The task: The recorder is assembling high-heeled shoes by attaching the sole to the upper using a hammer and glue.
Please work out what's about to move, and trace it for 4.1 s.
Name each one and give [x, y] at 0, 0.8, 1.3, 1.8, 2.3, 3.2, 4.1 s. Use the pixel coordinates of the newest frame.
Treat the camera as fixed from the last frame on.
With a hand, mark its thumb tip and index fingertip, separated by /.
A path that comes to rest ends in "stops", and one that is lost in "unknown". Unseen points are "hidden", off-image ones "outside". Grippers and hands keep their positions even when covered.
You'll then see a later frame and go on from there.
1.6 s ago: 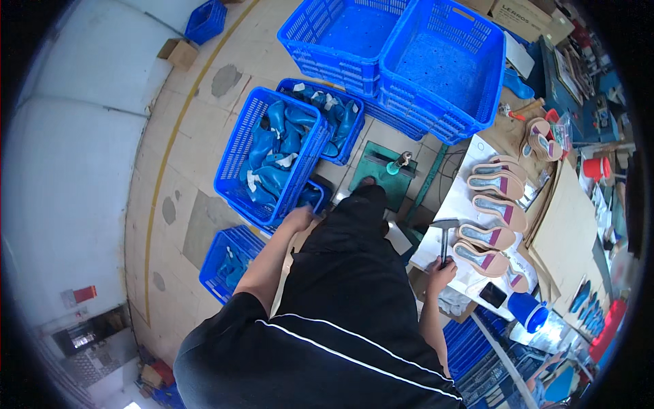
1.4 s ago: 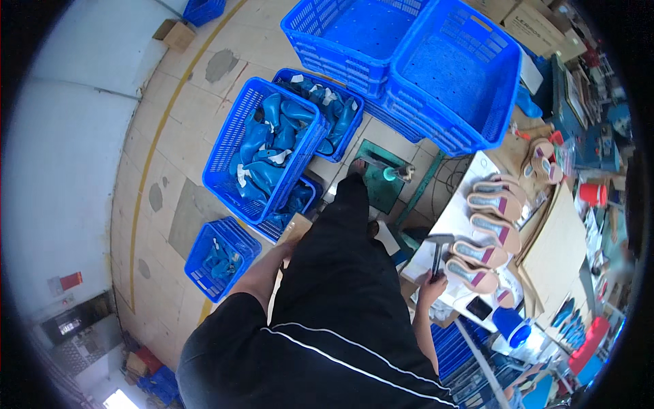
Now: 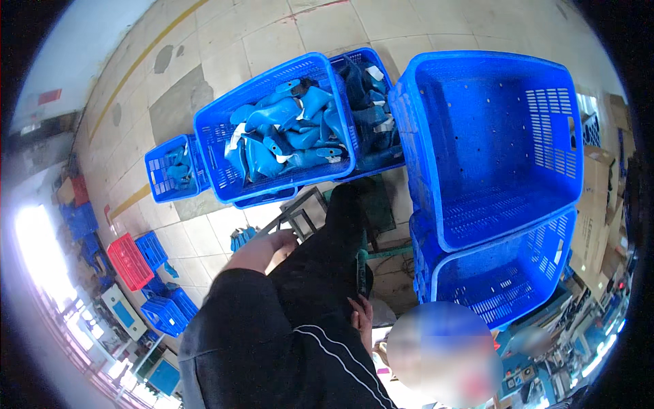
left hand: [293, 251]/[294, 246] [280, 229]/[284, 226] [282, 234]/[284, 223] [282, 238]/[283, 232] [303, 265]/[306, 253] [268, 227]/[270, 226] [278, 137]/[283, 121]
right hand: [354, 310]/[350, 300] [377, 312]/[366, 304] [389, 298]/[373, 296] [392, 299]/[376, 298] [382, 292]/[372, 285] [382, 287]/[368, 284] [378, 298]/[362, 293]

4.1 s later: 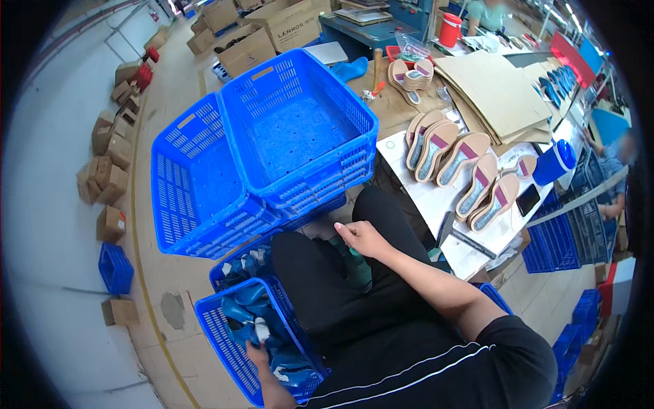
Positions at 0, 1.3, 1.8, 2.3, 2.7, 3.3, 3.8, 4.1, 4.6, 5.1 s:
blue shoe last: [248, 329] [344, 272] [328, 261] [328, 255] [314, 239] [340, 257] stops
tan insole with grey underside: [463, 157] [463, 157] [467, 152] [453, 159] [325, 252] [328, 243] [336, 237] [337, 234] stops
left hand: [263, 341]/[250, 336] [335, 240]/[341, 235] [259, 274]/[276, 261] [258, 273]/[286, 259] [270, 278]/[279, 265] [317, 287]/[293, 247] [320, 293]/[324, 254] [320, 295]/[321, 262] [325, 299]/[323, 266] [320, 301]/[321, 266]
right hand: [337, 226]/[351, 243] [367, 223]/[361, 227] [439, 195]/[430, 167] [468, 162]/[472, 136] [367, 252]/[356, 210] [370, 244]/[358, 211] [378, 216]/[362, 213] [377, 219]/[362, 217] [376, 217]/[361, 218] [374, 216]/[357, 214]

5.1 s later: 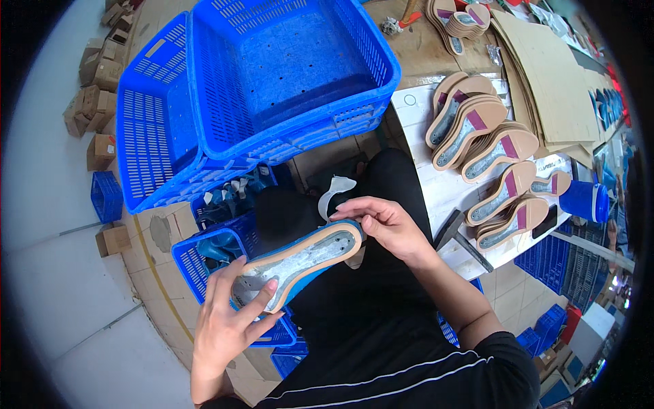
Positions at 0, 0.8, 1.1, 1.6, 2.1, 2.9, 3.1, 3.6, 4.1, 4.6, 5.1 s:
tan insole with grey underside: [297, 263] [305, 265] [301, 272] [242, 322] [241, 311] [250, 318] [274, 316] [298, 303] [303, 319] [314, 323] [322, 315]
left hand: [276, 315]/[277, 286] [271, 315]/[276, 285] [270, 315]/[273, 284] [274, 312]/[274, 282] [274, 300]/[244, 267] [307, 304]/[282, 262] [307, 299]/[293, 262] [299, 291]/[285, 257] [294, 288]/[288, 263] [290, 284]/[287, 263] [289, 285]/[284, 264]
right hand: [358, 224]/[337, 210] [355, 223]/[335, 210] [357, 228]/[335, 210] [308, 298]/[270, 244] [311, 287]/[280, 236] [313, 294]/[278, 231] [349, 263]/[329, 178] [455, 249]/[468, 235] [468, 237]/[471, 232] [459, 241]/[464, 232] [446, 246]/[442, 245]

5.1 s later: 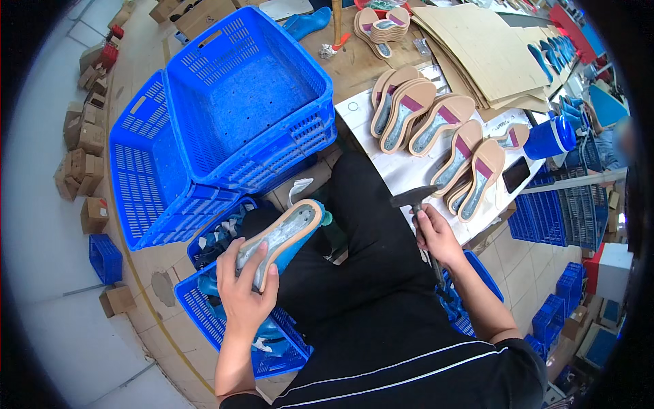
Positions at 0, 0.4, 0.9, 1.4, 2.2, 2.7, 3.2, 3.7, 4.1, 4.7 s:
dark metal hammer: [418, 209] [357, 185] [335, 190] [345, 212] [290, 208] [314, 211] [317, 196] [322, 178] [334, 189] [433, 211]
blue shoe last: [291, 254] [292, 252] [291, 251] [288, 258] [289, 255] [286, 257] [287, 260] [291, 258] [307, 251] [333, 248]
tan insole with grey underside: [279, 236] [278, 238] [281, 236] [280, 238] [279, 237] [276, 240] [274, 245] [276, 244] [286, 234] [336, 219]
left hand: [273, 268]/[264, 246] [272, 269]/[265, 249] [274, 272]/[266, 249] [287, 276]/[268, 245] [288, 273]/[271, 244] [285, 271]/[268, 244] [286, 277]/[246, 245] [284, 296]/[233, 268] [267, 312]/[210, 284] [272, 186]/[281, 186]
right hand: [414, 215]/[412, 217] [337, 197]/[337, 187] [318, 202]/[313, 197] [360, 231]/[363, 216] [331, 219]/[340, 197] [342, 224]/[345, 206] [316, 237]/[310, 204] [311, 229]/[311, 199] [313, 242]/[307, 202] [413, 227]/[418, 220]

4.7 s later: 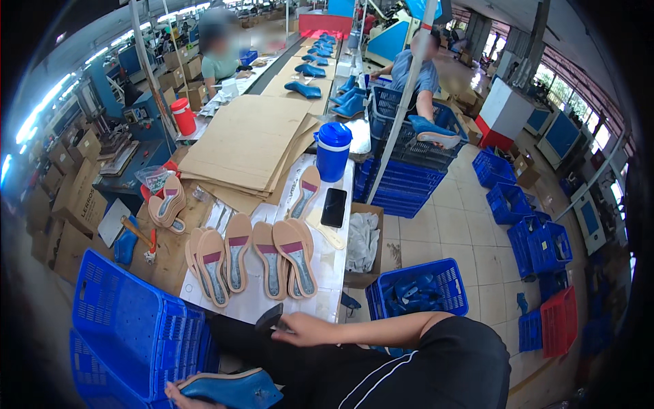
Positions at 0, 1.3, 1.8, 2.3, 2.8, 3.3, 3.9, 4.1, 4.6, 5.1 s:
blue shoe last: [235, 392] [261, 401] [261, 402] outside outside [122, 404] hidden hidden hidden hidden
tan insole with grey underside: [220, 375] [250, 392] [261, 391] outside outside hidden hidden hidden hidden hidden
tall blue boot last: [429, 127] [405, 128] [414, 148] [228, 386] [250, 351] [254, 336] [207, 377] [230, 401] outside outside
tan insole with whitish underside: [437, 139] [406, 140] [410, 179] outside [244, 406] [246, 395] outside outside outside outside
left hand: [168, 383]/[175, 379] [214, 386]/[214, 393] [216, 389]/[222, 397] outside outside [111, 401]/outside outside/[166, 398] outside/[227, 405] outside/[221, 406] outside
right hand: [275, 338]/[278, 328] [416, 144]/[407, 117] [399, 162]/[415, 141] [259, 364]/[226, 341] [266, 333]/[247, 305] [266, 322]/[255, 296] [222, 377]/[218, 355] [240, 395]/[241, 384] [213, 392]/[222, 385] [201, 395]/[191, 378]

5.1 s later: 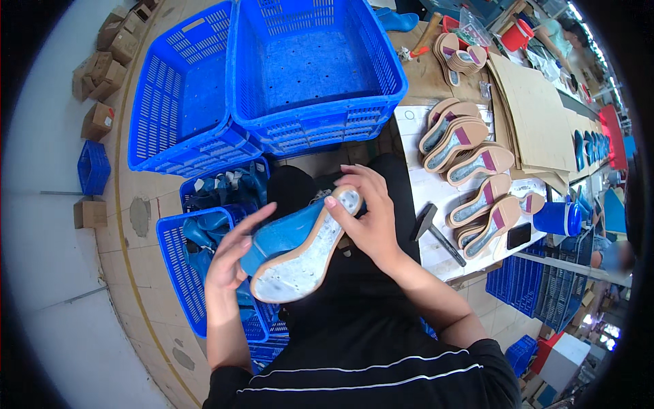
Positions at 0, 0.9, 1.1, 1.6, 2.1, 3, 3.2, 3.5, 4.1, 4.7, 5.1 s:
tall blue boot last: [288, 232] [301, 231] [301, 231] [301, 231] [301, 231] [297, 209] [301, 206] [297, 208] [298, 210] stops
tan insole with whitish underside: [310, 254] [370, 291] [377, 280] [364, 279] [328, 273] [299, 229] [305, 227] [306, 227] [307, 227] [303, 232] [306, 234]
left hand: [253, 245]/[273, 213] [329, 323]/[348, 334] [331, 324]/[352, 333] [314, 319]/[323, 319] [296, 310]/[246, 283] [270, 257]/[242, 224] [291, 272]/[291, 230] [286, 270]/[292, 233] [283, 274]/[291, 237] [285, 278]/[286, 243] [283, 277]/[288, 246]
right hand: [331, 202]/[350, 179] [455, 176]/[438, 216] [462, 176]/[445, 204] [473, 188]/[450, 172] [375, 234]/[375, 195] [357, 225]/[344, 180] [356, 227]/[348, 179] [360, 224]/[349, 184] [368, 203]/[347, 184] [367, 209]/[347, 186] [419, 222]/[430, 205]

